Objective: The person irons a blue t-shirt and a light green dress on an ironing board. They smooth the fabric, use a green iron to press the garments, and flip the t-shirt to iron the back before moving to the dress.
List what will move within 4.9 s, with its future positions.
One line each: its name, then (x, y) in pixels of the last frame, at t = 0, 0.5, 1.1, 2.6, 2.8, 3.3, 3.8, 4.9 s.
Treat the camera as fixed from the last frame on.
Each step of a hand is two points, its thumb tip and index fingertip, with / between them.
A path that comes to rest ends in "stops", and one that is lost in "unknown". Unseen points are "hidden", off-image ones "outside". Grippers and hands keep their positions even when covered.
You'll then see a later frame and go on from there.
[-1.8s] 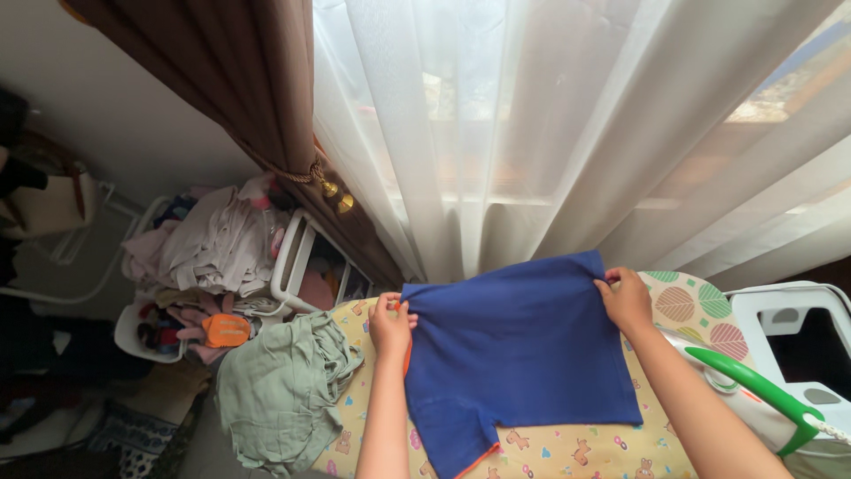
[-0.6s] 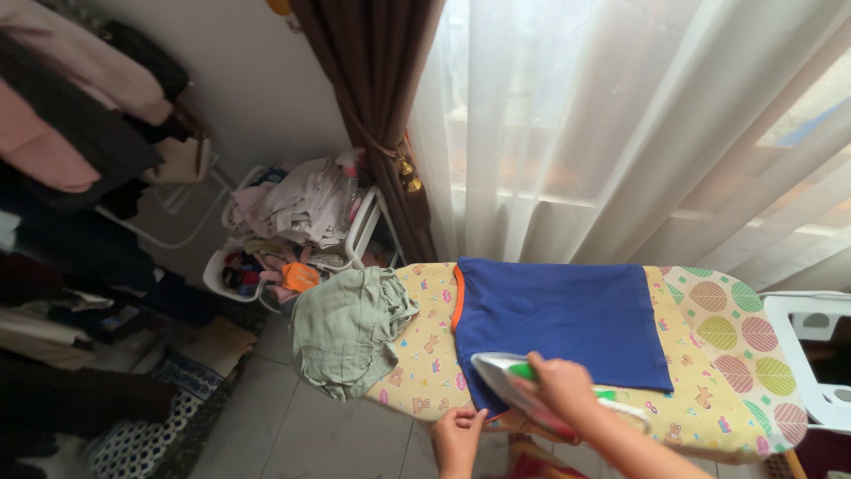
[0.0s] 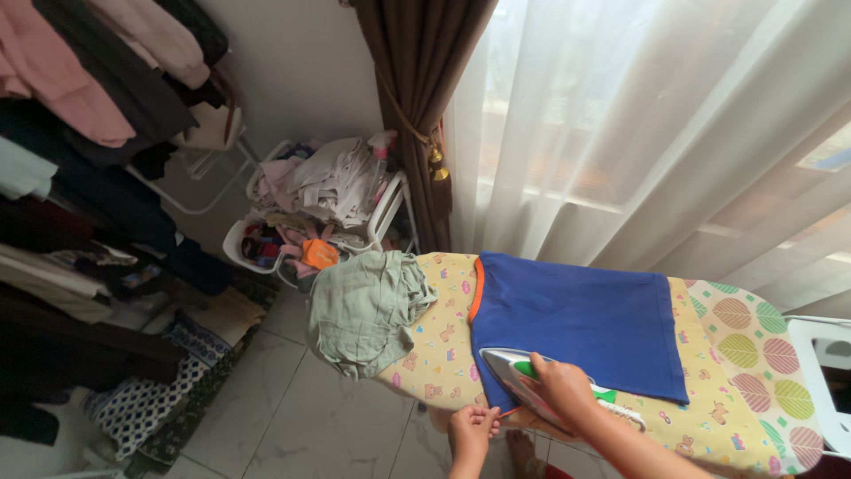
blue t-shirt with orange trim: (576, 329) (573, 328) (570, 314) (589, 326) (601, 317) (548, 323) (379, 429) outside
green and white iron: (543, 389) (530, 396) (592, 353) (810, 378) stops
left hand: (496, 408)/(493, 415) (451, 407)/(461, 426) (503, 407)/(488, 413) (520, 375)/(522, 374) (553, 369)/(558, 368) (502, 382)/(441, 345) outside outside
right hand: (523, 380)/(540, 367) (508, 397)/(511, 372) (574, 350)/(587, 332) (705, 355)/(723, 313) (579, 388)/(576, 338) (601, 299)/(583, 292) (391, 267)/(383, 276) outside

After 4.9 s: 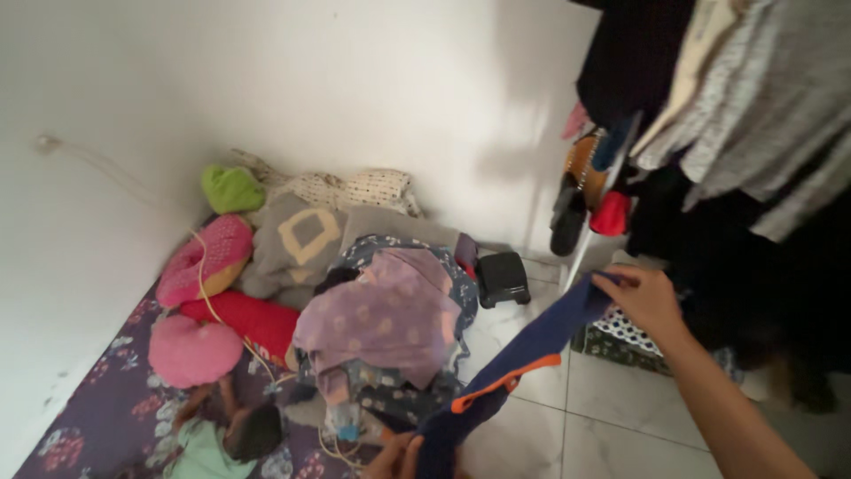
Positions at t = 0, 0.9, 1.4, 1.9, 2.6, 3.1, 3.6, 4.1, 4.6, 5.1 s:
blue t-shirt with orange trim: (512, 366) (398, 319) (398, 319) hidden hidden hidden hidden hidden hidden hidden
left hand: (418, 438)/(412, 433) (365, 370)/(363, 366) (441, 367)/(445, 359) (586, 430)/(605, 422) outside outside unknown
right hand: (598, 281)/(605, 276) (456, 362)/(454, 351) outside outside outside outside unknown

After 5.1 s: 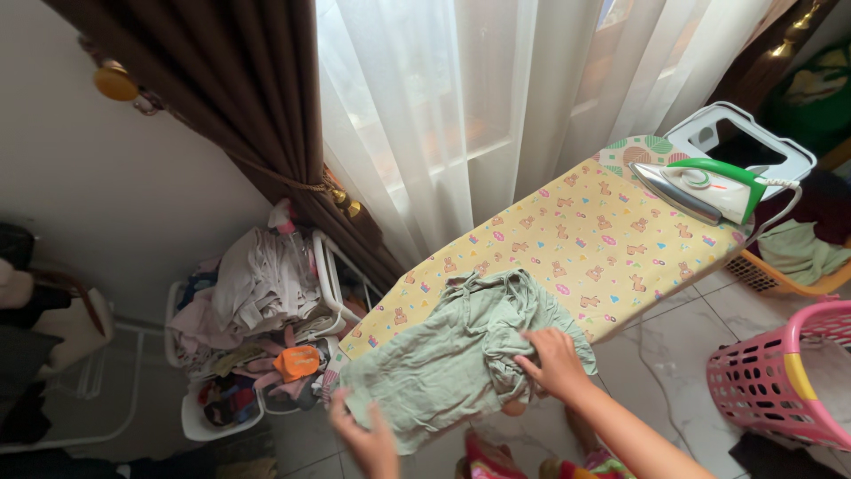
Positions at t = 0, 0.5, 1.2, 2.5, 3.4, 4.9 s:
light green dress: (459, 359) (484, 381) outside (784, 440) (507, 299) (526, 298)
left hand: (381, 404)/(347, 392) (562, 401)/(554, 379) (810, 418)/(789, 363) (660, 434)/(662, 430) (474, 340)/(442, 345) (477, 276)/(471, 279)
right hand: (519, 360)/(525, 339) (620, 327)/(604, 313) outside outside (601, 294)/(610, 274) (654, 209)/(652, 211)

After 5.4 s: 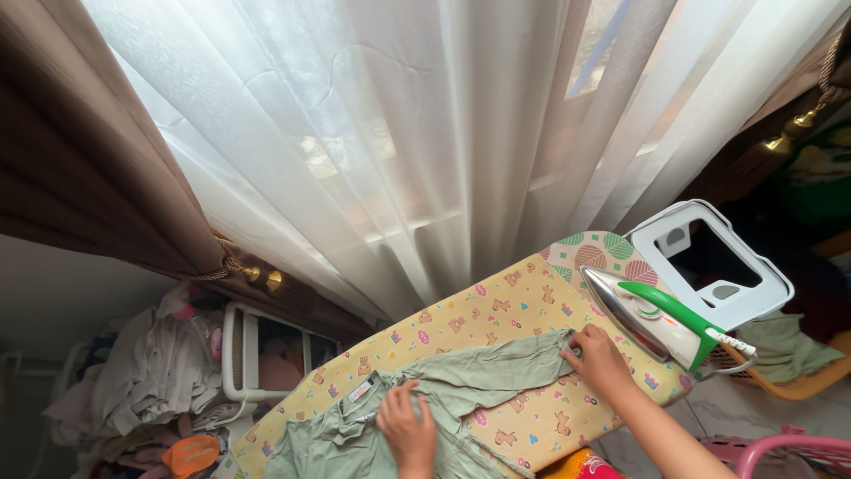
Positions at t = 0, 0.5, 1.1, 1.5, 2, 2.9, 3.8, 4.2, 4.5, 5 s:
green and white iron: (652, 317) (652, 317) (652, 317) (652, 317) (632, 323) (527, 385) (492, 386) (563, 368) (536, 381) (514, 359)
light green dress: (406, 426) (403, 427) (398, 431) (402, 428) (428, 435) stops
left hand: (420, 398)/(412, 384) (467, 410)/(456, 381) (474, 424)/(457, 368) (503, 410)/(501, 367) (423, 372)/(417, 353) (406, 370)/(394, 368) (383, 363)/(384, 358) (396, 374)/(390, 367) (411, 381)/(396, 378) (401, 387)/(386, 378)
right hand: (562, 353)/(573, 345) (579, 308)/(584, 309) (590, 336)/(594, 333) (577, 342)/(573, 324) (615, 311)/(640, 301) (496, 401)/(506, 374) (459, 394)/(478, 376) (535, 360)/(559, 353) (504, 390)/(523, 370) (488, 379)/(499, 352)

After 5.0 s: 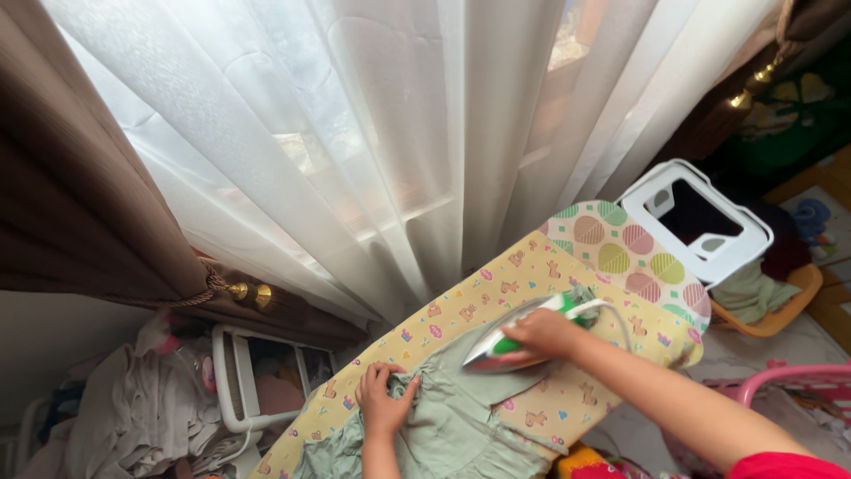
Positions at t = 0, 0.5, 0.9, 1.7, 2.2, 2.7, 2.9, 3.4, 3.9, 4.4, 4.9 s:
green and white iron: (525, 335) (557, 325) (515, 341) (451, 364) (439, 412) (452, 367) (449, 354) (433, 394) (525, 379) (634, 323) (647, 255)
light green dress: (439, 426) (439, 426) (439, 426) (426, 467) outside outside outside (415, 472) (418, 457) (430, 440) (438, 416)
left hand: (417, 380)/(400, 374) (414, 378)/(395, 371) outside outside outside outside outside/(486, 476) (536, 466)/(517, 458) (544, 454)/(519, 464) (526, 424)/(502, 428) (518, 421)/(501, 430)
right hand: (504, 358)/(510, 330) (545, 348)/(550, 322) (497, 360)/(508, 337) (444, 385)/(450, 356) (440, 440)/(440, 407) (442, 390)/(452, 361) (445, 379)/(450, 352) (439, 417)/(437, 387) (509, 387)/(514, 359) (613, 314)/(629, 299) (628, 255)/(656, 234)

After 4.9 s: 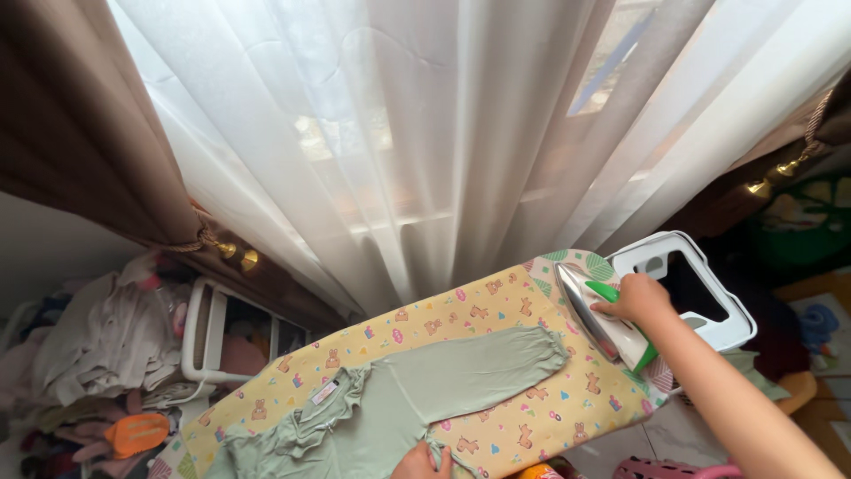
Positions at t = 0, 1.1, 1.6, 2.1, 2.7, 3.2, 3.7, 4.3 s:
green and white iron: (612, 317) (624, 326) (624, 326) (622, 315) (477, 406) (477, 395) (454, 386) (414, 369)
light green dress: (372, 426) (419, 446) (444, 424) (410, 439) (420, 457) (428, 445) (424, 451) (424, 451)
left hand: (450, 450)/(432, 454) (521, 442)/(512, 446) (425, 398)/(420, 372) (471, 420)/(461, 399) (385, 371)/(385, 367) (414, 362)/(414, 360) (373, 360)/(368, 345) (336, 418)/(325, 419)
right hand: (595, 312)/(628, 298) (545, 298)/(550, 292) (553, 354)/(547, 332) (622, 295)/(645, 286) (477, 401)/(486, 375) (471, 410)/(481, 386) (443, 385)/(462, 370) (415, 382)/(423, 357)

